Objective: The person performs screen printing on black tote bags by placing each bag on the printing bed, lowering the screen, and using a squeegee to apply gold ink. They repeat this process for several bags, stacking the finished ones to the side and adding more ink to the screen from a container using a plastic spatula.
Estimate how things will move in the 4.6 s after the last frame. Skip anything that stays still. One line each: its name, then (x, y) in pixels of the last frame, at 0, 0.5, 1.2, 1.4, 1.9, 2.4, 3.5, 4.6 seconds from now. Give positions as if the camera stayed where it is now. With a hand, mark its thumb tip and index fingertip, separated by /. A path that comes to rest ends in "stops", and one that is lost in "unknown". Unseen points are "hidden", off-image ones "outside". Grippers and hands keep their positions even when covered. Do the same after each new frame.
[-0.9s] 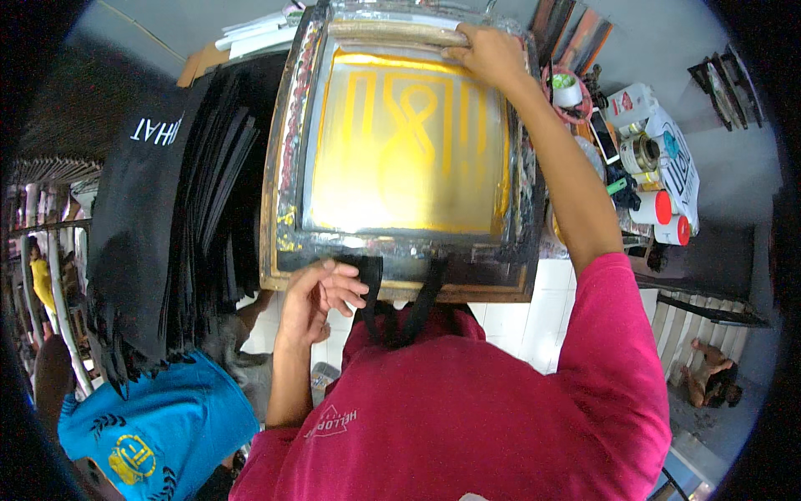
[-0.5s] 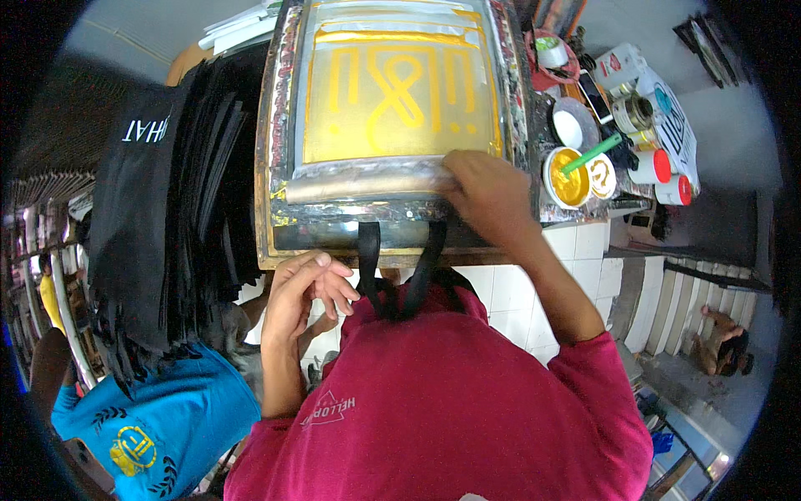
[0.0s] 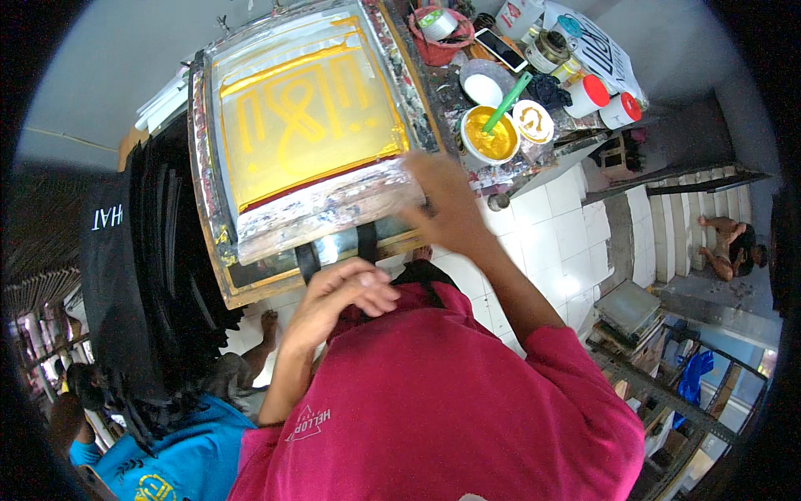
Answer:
white tub of gold ink: (489, 135) (489, 135) (494, 132) (511, 128) (505, 62) (284, 58) (117, 212) (210, 120)
green plastic spatula: (506, 104) (503, 110) (526, 136) (535, 130) (520, 52) outside (226, 120) (272, 100)
left hand: (367, 274)/(386, 278) (511, 196)/(467, 179) (510, 156)/(464, 130) (523, 154)/(481, 125) (513, 106)/(432, 52) (310, 87)/(253, 55) (178, 213)/(112, 223) (256, 145)/(189, 108)
right hand: (401, 206)/(410, 164) (498, 111)/(499, 109) (546, 122)/(541, 125) (567, 119)/(560, 122) (586, 47)/(574, 47) outside (269, 151)/(256, 145) (338, 70)/(324, 72)

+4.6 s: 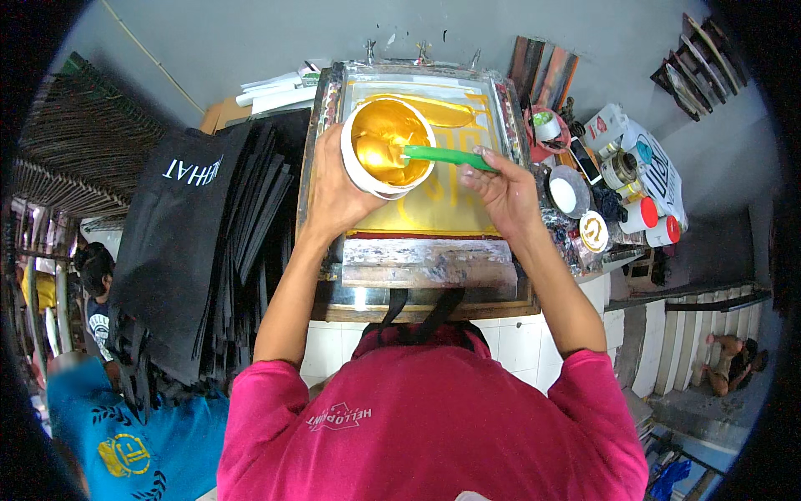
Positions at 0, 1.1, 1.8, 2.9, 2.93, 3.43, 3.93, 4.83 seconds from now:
wooden squeegee: (428, 261) (428, 261) (428, 261) (428, 261) (428, 261) (428, 260) (429, 248) (405, 98)
white tub of gold ink: (388, 148) (287, 146) (321, 151) (579, 255) (578, 256) (546, 235) (566, 234) (566, 234)
green plastic spatula: (432, 154) (435, 127) (460, 139) (625, 259) (624, 260) (573, 236) (593, 242) (593, 242)
left hand: (399, 185)/(355, 121) (326, 186)/(245, 141) (342, 190)/(283, 137) (570, 286)/(573, 234) (568, 285)/(572, 235) (405, 294)/(402, 250) (387, 265)/(386, 238) (372, 99)/(362, 87)
right hand: (490, 153)/(474, 148) (434, 158)/(432, 146) (480, 148)/(473, 142) (552, 282)/(574, 263) (549, 280)/(572, 262) (532, 259)/(563, 240) (497, 267)/(503, 237) (442, 110)/(461, 95)

